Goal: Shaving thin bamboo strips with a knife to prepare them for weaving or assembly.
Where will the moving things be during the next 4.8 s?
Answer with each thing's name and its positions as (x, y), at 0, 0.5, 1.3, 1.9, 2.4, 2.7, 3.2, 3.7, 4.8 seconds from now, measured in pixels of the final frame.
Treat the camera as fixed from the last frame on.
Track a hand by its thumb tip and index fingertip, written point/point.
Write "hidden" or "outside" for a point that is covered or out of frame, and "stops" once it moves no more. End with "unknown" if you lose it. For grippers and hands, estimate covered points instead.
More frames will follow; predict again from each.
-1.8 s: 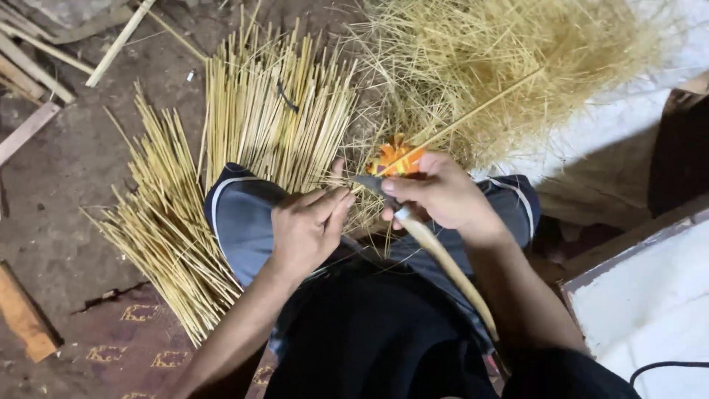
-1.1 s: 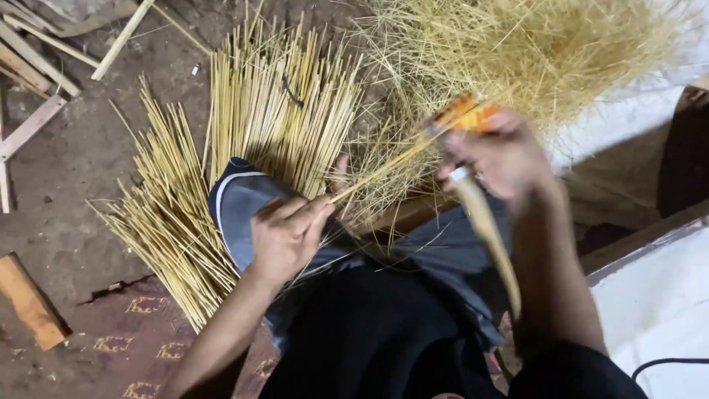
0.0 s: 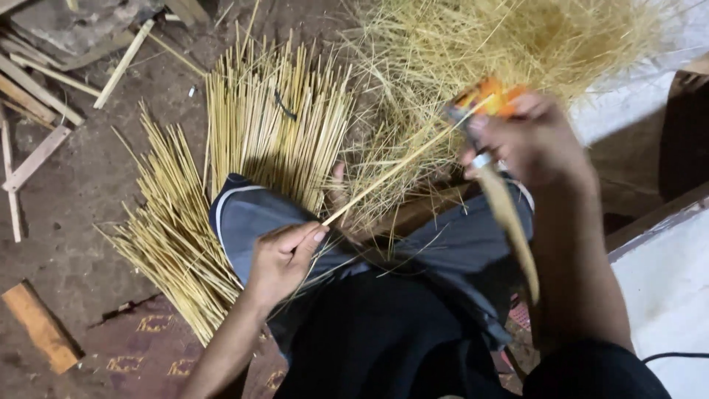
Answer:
wooden-handled knife: (501, 203) (433, 248) (468, 228) (429, 265) (457, 251) (530, 207) (531, 188) (458, 237) (437, 249)
thin bamboo strip: (399, 168) (256, 191) (383, 183) (459, 138) (419, 162) (380, 168) (226, 155) (343, 192) (438, 137)
left hand: (321, 233)/(327, 229) (333, 169)/(331, 157) (319, 234)/(323, 228) (340, 216)/(342, 210) (346, 218)/(350, 212) (320, 221)/(328, 215) (275, 205)/(280, 202) (372, 232)/(377, 211) (332, 210)/(333, 198)
right hand: (473, 123)/(468, 114) (400, 177)/(406, 179) (449, 138)/(444, 149) (388, 194)/(378, 179) (422, 176)/(417, 167) (516, 114)/(509, 105) (523, 90)/(521, 88) (431, 152)/(430, 152) (396, 184)/(385, 167)

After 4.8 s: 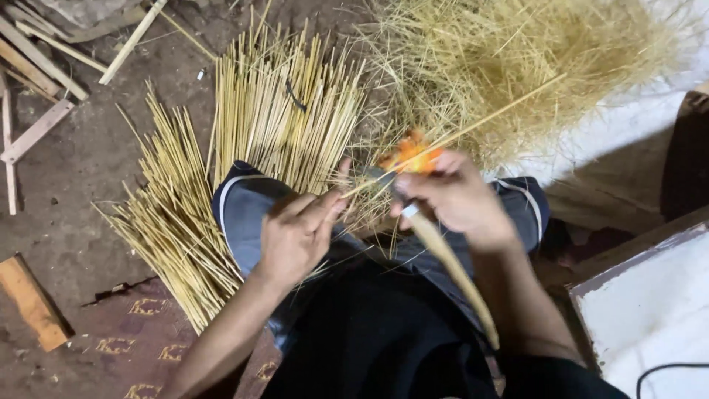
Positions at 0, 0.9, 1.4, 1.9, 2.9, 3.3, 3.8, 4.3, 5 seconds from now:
wooden-handled knife: (441, 250) (323, 235) (278, 244) (384, 193) (426, 240) (513, 220) (484, 242) (471, 254) (470, 261)
thin bamboo strip: (449, 139) (161, 236) hidden hidden hidden hidden hidden hidden hidden
thin bamboo strip: hidden hidden hidden hidden (412, 137) (411, 170) (430, 166) (453, 156) (449, 163)
left hand: (336, 205)/(338, 193) (204, 266)/(203, 260) (209, 282)/(199, 278) (284, 137)/(283, 138) (349, 206)/(349, 197) (324, 224)/(331, 219) (336, 230)/(345, 227) (358, 228)/(368, 230) (353, 228)/(366, 239)
right hand: (403, 183)/(393, 165) (233, 196)/(240, 192) (187, 224)/(191, 220) (340, 129)/(345, 131) (387, 165)/(385, 155) (499, 130)/(497, 130) (447, 170)/(440, 156) (429, 183)/(421, 180) (426, 196)/(420, 193)

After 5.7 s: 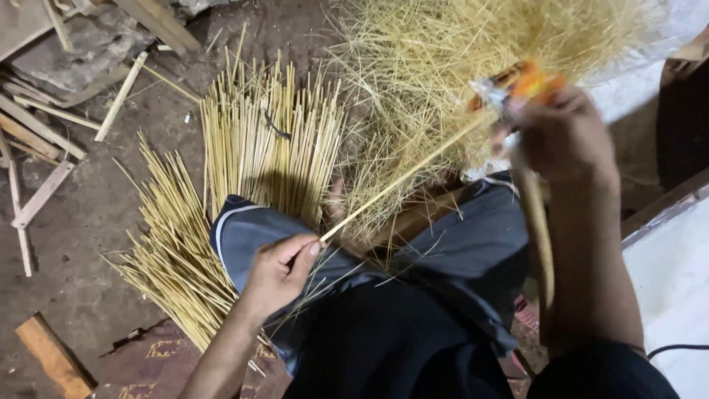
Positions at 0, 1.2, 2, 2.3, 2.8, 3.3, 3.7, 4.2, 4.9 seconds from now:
wooden-handled knife: (532, 199) (530, 215) (466, 260) (455, 260) (451, 263) (463, 257) (526, 210) (479, 240) (460, 247)
thin bamboo strip: (404, 177) (409, 179) (431, 155) (413, 179) (411, 177) (393, 187) (246, 167) (375, 153) (443, 142)
left hand: (315, 244)/(323, 242) (327, 235)/(333, 230) (350, 234)/(360, 231) (359, 230)/(362, 218) (362, 226)/(369, 220) (342, 233)/(350, 225) (289, 223)/(291, 211) (269, 159)/(270, 142) (348, 218)/(356, 211)
right hand: (509, 107)/(509, 113) (500, 125)/(505, 137) (423, 180)/(413, 170) (411, 194)/(401, 191) (397, 196)/(397, 204) (420, 185)/(407, 165) (505, 121)/(494, 122) (453, 149)/(460, 159) (421, 168)/(413, 161)

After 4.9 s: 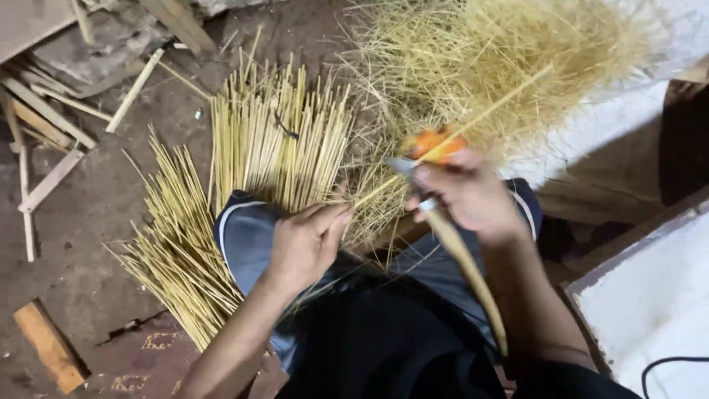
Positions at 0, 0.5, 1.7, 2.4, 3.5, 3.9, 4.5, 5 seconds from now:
wooden-handled knife: (456, 248) (433, 271) (299, 255) (298, 198) (405, 252) (471, 223) (491, 235) (478, 249)
thin bamboo strip: (441, 145) (461, 147) (163, 267) hidden hidden hidden hidden hidden
thin bamboo strip: hidden hidden hidden hidden (348, 133) (361, 195) (387, 205) (412, 181)
left hand: (345, 218)/(353, 212) (349, 224)/(356, 222) (211, 308)/(221, 306) (203, 226)/(196, 221) (309, 218)/(312, 210) (284, 269)/(288, 265) (298, 276)/(308, 273) (314, 271)/(323, 265)
right hand: (419, 170)/(411, 163) (387, 207)/(376, 201) (213, 228)/(216, 221) (231, 156)/(235, 153) (352, 181)/(348, 177) (430, 144)/(425, 137) (457, 157)/(459, 148) (438, 180)/(431, 168)

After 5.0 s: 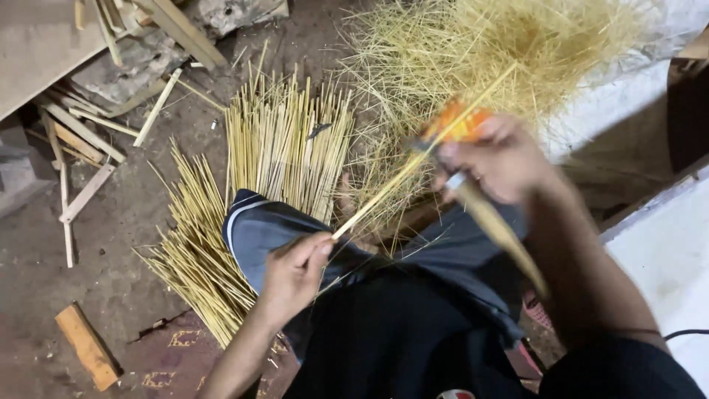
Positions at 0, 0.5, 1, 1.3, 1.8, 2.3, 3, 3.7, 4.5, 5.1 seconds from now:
wooden-handled knife: (487, 217) (453, 263) (521, 213) (503, 214) (462, 240) (497, 207) (456, 243) (457, 230) (510, 193) (481, 216)
thin bamboo strip: (421, 155) (448, 146) (418, 165) (422, 167) (302, 191) (406, 161) (431, 149) (411, 158) (390, 173) (404, 165)
left hand: (329, 246)/(338, 240) (349, 242)/(360, 238) (327, 251)/(341, 249) (323, 249)/(336, 256) (347, 175)/(344, 166) (338, 213)/(342, 207) (344, 234)/(354, 233) (338, 235)/(343, 231) (333, 236)/(339, 236) (346, 238)/(357, 242)
right hand: (446, 153)/(438, 141) (402, 215)/(390, 209) (503, 114)/(490, 113) (459, 151)/(456, 147) (433, 164)/(436, 158) (468, 127)/(462, 126) (406, 191)/(395, 183) (409, 179)/(399, 171) (466, 124)/(463, 122) (439, 148)/(432, 141)

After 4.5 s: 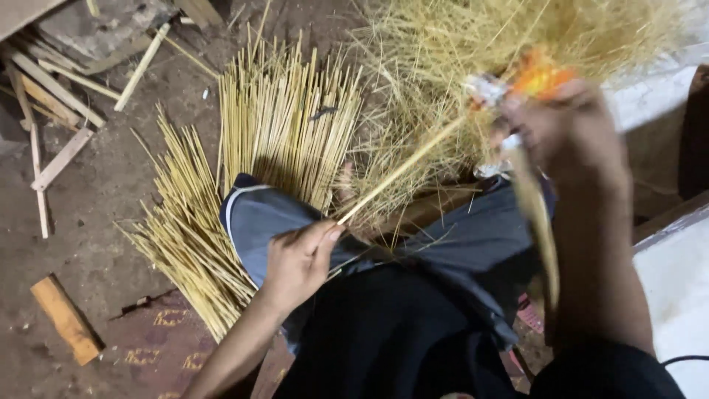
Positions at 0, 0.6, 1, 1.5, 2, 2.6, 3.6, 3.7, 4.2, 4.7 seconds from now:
wooden-handled knife: (532, 197) (501, 220) (533, 196) (532, 196) (469, 233) (488, 222) (451, 257) (450, 252) (503, 210) (485, 217)
thin bamboo strip: (404, 166) (421, 159) (398, 175) (378, 169) (385, 168) (468, 130) (479, 123) (468, 127) (400, 171) (384, 179)
left hand: (339, 228)/(345, 228) (353, 232)/(364, 236) (343, 229)/(353, 229) (328, 222)/(335, 217) (378, 201)/(386, 187) (345, 214)/(349, 204) (354, 215)/(360, 207) (351, 217)/(355, 210) (345, 216)/(352, 209) (340, 216)/(346, 210)
right hand: (492, 119)/(489, 116) (463, 144)/(455, 136) (500, 113)/(504, 114) (504, 108)/(526, 113) (441, 150)/(440, 150) (451, 148)/(449, 148) (406, 181)/(398, 174) (406, 188)/(398, 180) (480, 140)/(478, 137) (455, 149)/(451, 142)

